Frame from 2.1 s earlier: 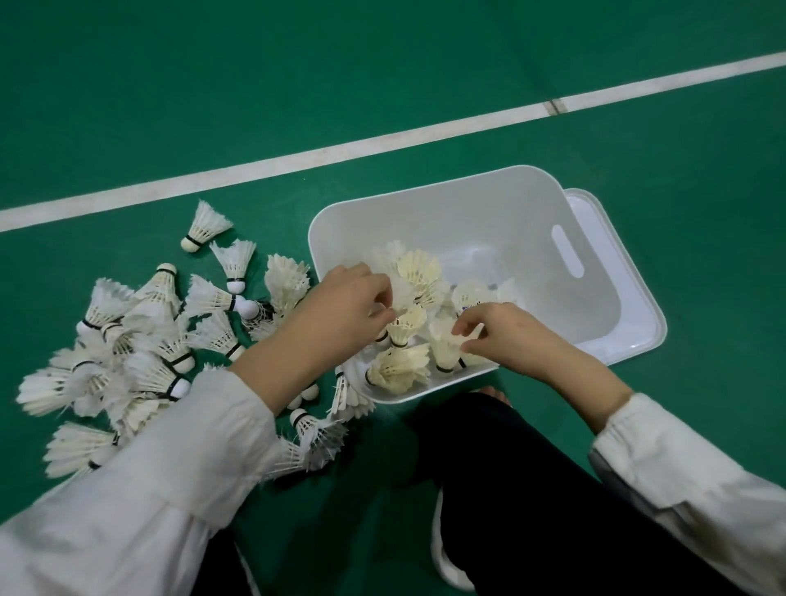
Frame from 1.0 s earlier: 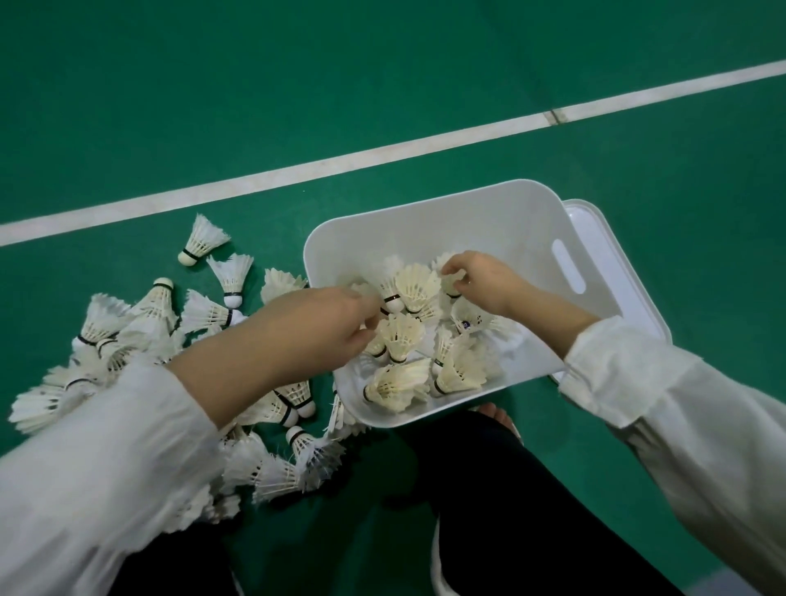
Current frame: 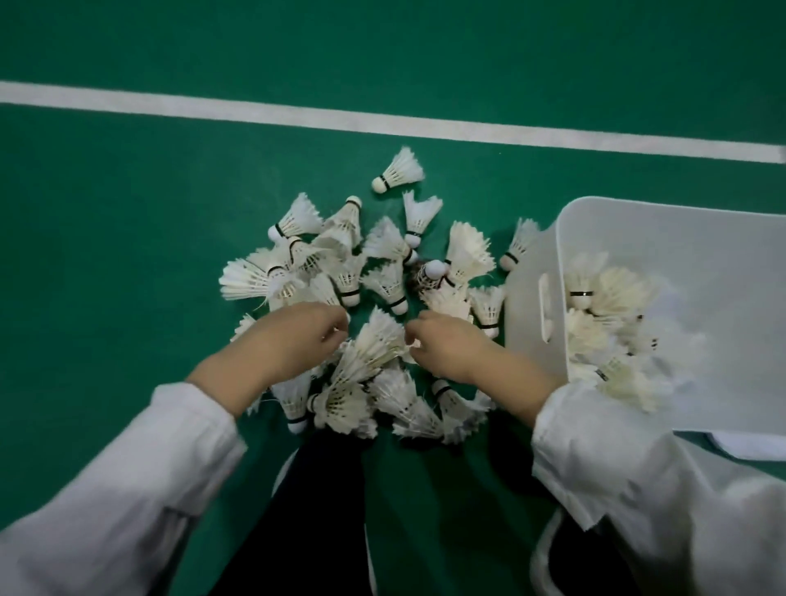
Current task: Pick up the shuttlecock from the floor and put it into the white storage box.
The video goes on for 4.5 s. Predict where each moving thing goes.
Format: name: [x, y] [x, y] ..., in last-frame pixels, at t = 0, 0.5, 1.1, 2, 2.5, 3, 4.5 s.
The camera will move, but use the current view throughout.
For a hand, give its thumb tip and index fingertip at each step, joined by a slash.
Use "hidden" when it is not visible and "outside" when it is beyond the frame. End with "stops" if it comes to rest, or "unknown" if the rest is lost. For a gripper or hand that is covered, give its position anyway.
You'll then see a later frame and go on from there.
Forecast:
white feather shuttlecock: [409, 348] [406, 341] [414, 338] [500, 264] outside [712, 338] [760, 360]
bunch of white shuttlecocks: [372, 344] [375, 343] [381, 296] [416, 235] [704, 248] [640, 305] [655, 299]
left hand: [347, 327]/[346, 329] [381, 322]/[379, 313] [369, 346]/[374, 328] [434, 257]/[413, 260] [754, 290]/[701, 271] [679, 322]/[655, 318] [692, 321]/[678, 320]
right hand: [411, 343]/[408, 335] [416, 341]/[417, 336] [421, 345]/[417, 344] [483, 267]/[481, 273] outside/[781, 296] [692, 345]/[680, 344] [717, 329]/[709, 314]

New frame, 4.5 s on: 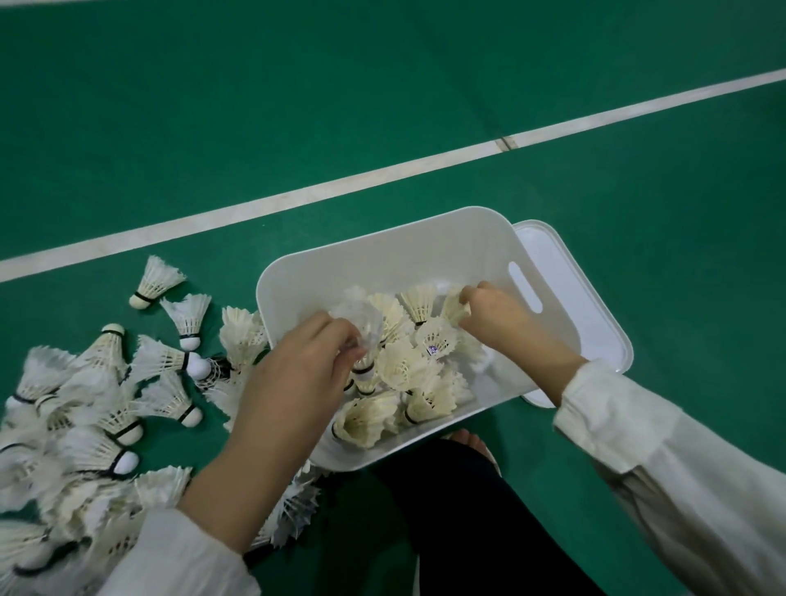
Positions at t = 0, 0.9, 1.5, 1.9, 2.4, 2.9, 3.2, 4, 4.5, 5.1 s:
bunch of white shuttlecocks: [357, 328] [438, 297] hidden hidden hidden hidden hidden hidden hidden hidden
bunch of white shuttlecocks: hidden hidden [154, 359] [154, 359] [223, 400] [202, 354] [204, 363] [182, 390] [192, 367] [426, 259]
bunch of white shuttlecocks: hidden hidden hidden [125, 415] [133, 408] [85, 393] [162, 408] [148, 448] [110, 442] [239, 309]
left hand: [363, 346]/[356, 348] [325, 348]/[320, 350] [135, 420]/[147, 423] [37, 453]/[56, 453] [149, 420]/[149, 420] [124, 423]/[139, 405] [187, 433]/[183, 418] [155, 463]/[162, 444] [112, 458]/[108, 455] [247, 327]/[240, 314]
right hand: [468, 313]/[464, 301] [448, 291]/[442, 287] [215, 368]/[218, 364] [217, 404]/[204, 373] [205, 411]/[210, 415] [184, 370]/[190, 375] [210, 369]/[215, 374] [188, 418]/[147, 350] [173, 370]/[184, 372] [436, 251]/[440, 262]

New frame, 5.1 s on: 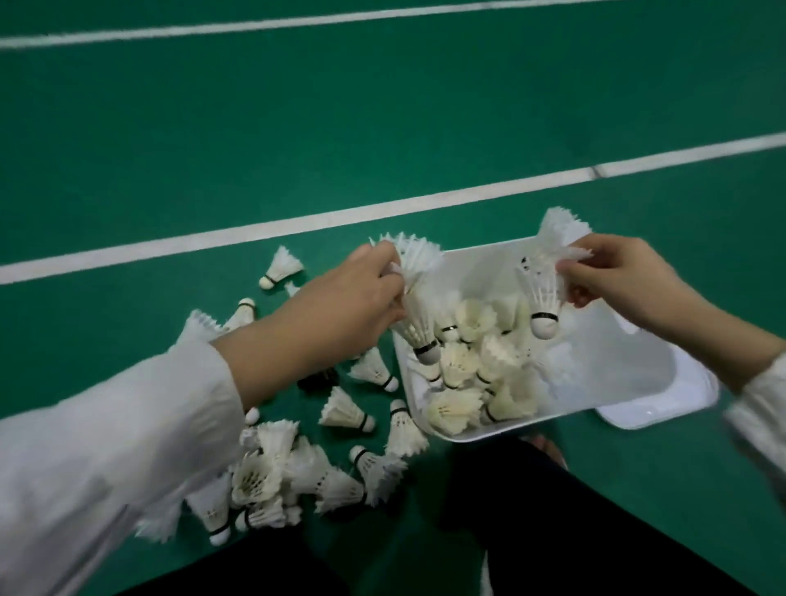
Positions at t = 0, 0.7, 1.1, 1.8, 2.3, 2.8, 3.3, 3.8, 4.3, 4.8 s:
bunch of white shuttlecocks: [549, 270] [581, 334] [595, 337] [571, 349] hidden hidden hidden hidden hidden hidden
bunch of white shuttlecocks: [414, 292] [501, 335] [498, 339] [494, 346] [509, 359] [507, 348] [519, 341] [536, 295] hidden hidden
white feather shuttlecock: [345, 412] [345, 412] [345, 412] [345, 412] [345, 412] [345, 412] [345, 412] [345, 412] [345, 412] [326, 418]
left hand: [413, 307]/[400, 298] [486, 349]/[473, 345] [485, 351]/[471, 348] [477, 355]/[466, 353] [472, 381]/[484, 371] [496, 340]/[479, 343] [507, 353]/[497, 350] [366, 371]/[363, 366] [304, 423]/[306, 416] [202, 428]/[210, 424]
right hand: [562, 265]/[562, 274] [597, 320]/[592, 324] [608, 315]/[606, 300] [604, 353]/[584, 336] [522, 354]/[514, 346] [596, 336]/[604, 343] [519, 357]/[508, 323] [549, 303]/[545, 307] [402, 337]/[389, 329] [344, 416]/[330, 408]

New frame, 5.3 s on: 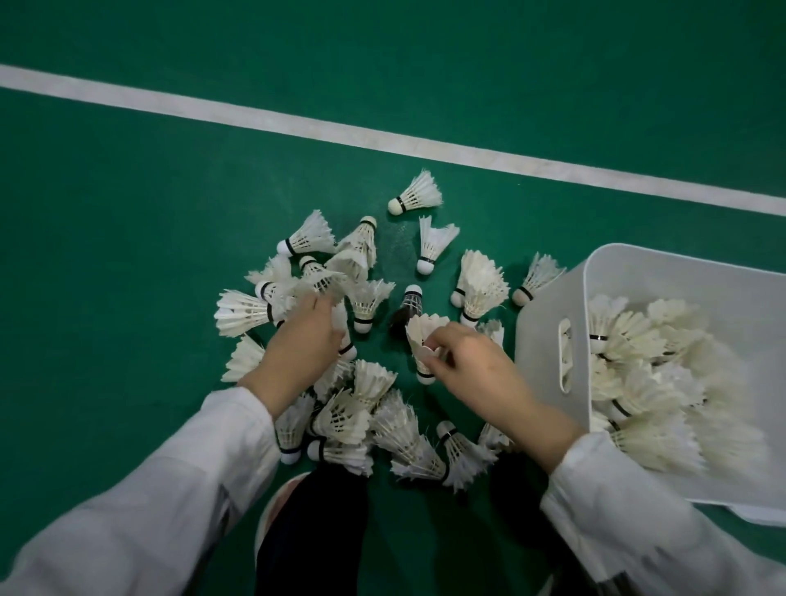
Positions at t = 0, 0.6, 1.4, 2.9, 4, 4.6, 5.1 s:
white feather shuttlecock: [426, 344] [436, 346] [495, 264] hidden hidden hidden hidden
bunch of white shuttlecocks: [319, 301] [366, 320] [461, 231] [696, 358] [652, 290] [687, 375] [629, 430]
left hand: [339, 324]/[335, 292] [394, 294]/[378, 255] [444, 240]/[424, 248] [687, 363]/[680, 365] [668, 309]/[654, 301] [780, 286]/[764, 255] [549, 359]/[532, 358]
right hand: [420, 346]/[423, 345] [435, 350]/[433, 342] [494, 277]/[488, 273] [742, 381]/[761, 334] [644, 351]/[633, 299] [699, 405]/[693, 388] [656, 437]/[629, 404]

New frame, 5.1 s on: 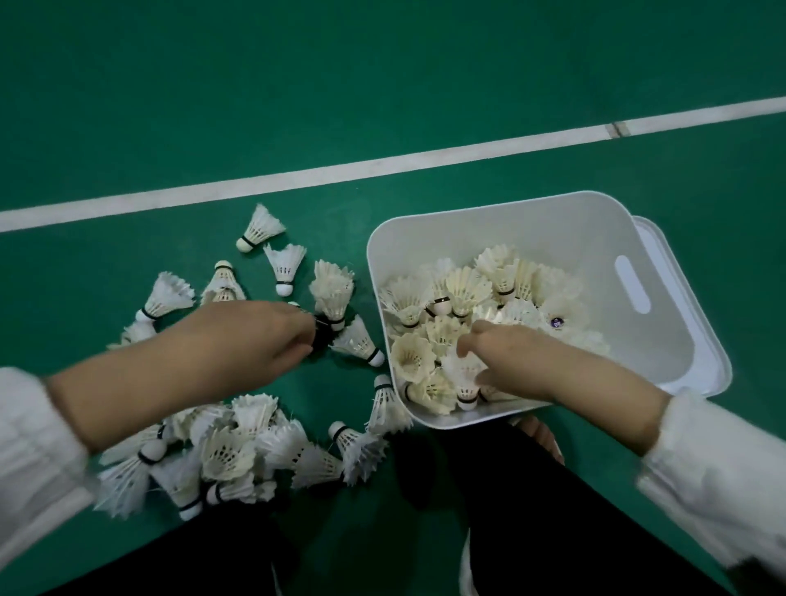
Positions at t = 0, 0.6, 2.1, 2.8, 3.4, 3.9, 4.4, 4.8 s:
white feather shuttlecock: [357, 342] hidden [296, 386] [409, 268] [499, 374] hidden hidden hidden
bunch of white shuttlecocks: [254, 415] [254, 415] [242, 373] [284, 243] [464, 312] [462, 307] [464, 303] [424, 275]
left hand: [319, 340]/[318, 344] [223, 410]/[227, 414] [254, 397]/[243, 370] [269, 268]/[258, 249] [426, 345]/[434, 330] [454, 335]/[440, 323] [455, 288]/[454, 276] [423, 269]/[421, 254]
right hand: [474, 372]/[454, 351] [321, 352]/[312, 343] [290, 387]/[293, 387] [421, 278]/[419, 279] [495, 395]/[500, 403] [480, 351]/[462, 328] [476, 336]/[491, 334] [428, 381]/[429, 376]

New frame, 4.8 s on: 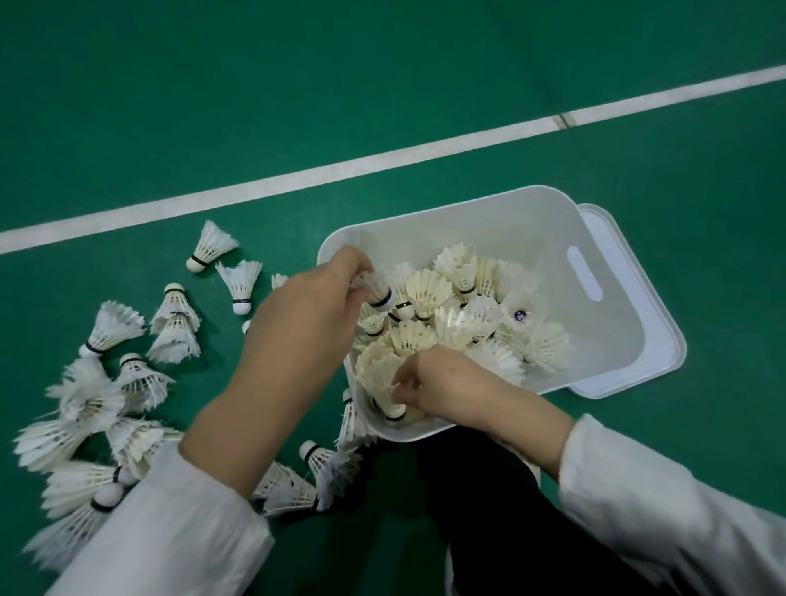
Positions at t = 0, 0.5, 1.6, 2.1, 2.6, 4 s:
bunch of white shuttlecocks: [372, 285] [425, 298] hidden hidden hidden hidden
white feather shuttlecock: [291, 305] [291, 305] [291, 305] [291, 305] [286, 329] [271, 356]
bunch of white shuttlecocks: [142, 382] [142, 382] [142, 382] [142, 382] [159, 361] [192, 369]
left hand: [367, 280]/[366, 264] [415, 312]/[421, 306] [273, 308]/[267, 308] [112, 405]/[121, 405] [151, 340]/[145, 327] [171, 379]/[200, 358]
right hand: [390, 391]/[393, 384] [441, 316]/[423, 273] [403, 298]/[393, 294] [276, 346]/[263, 325] [280, 337]/[286, 343] [261, 364]/[264, 364]

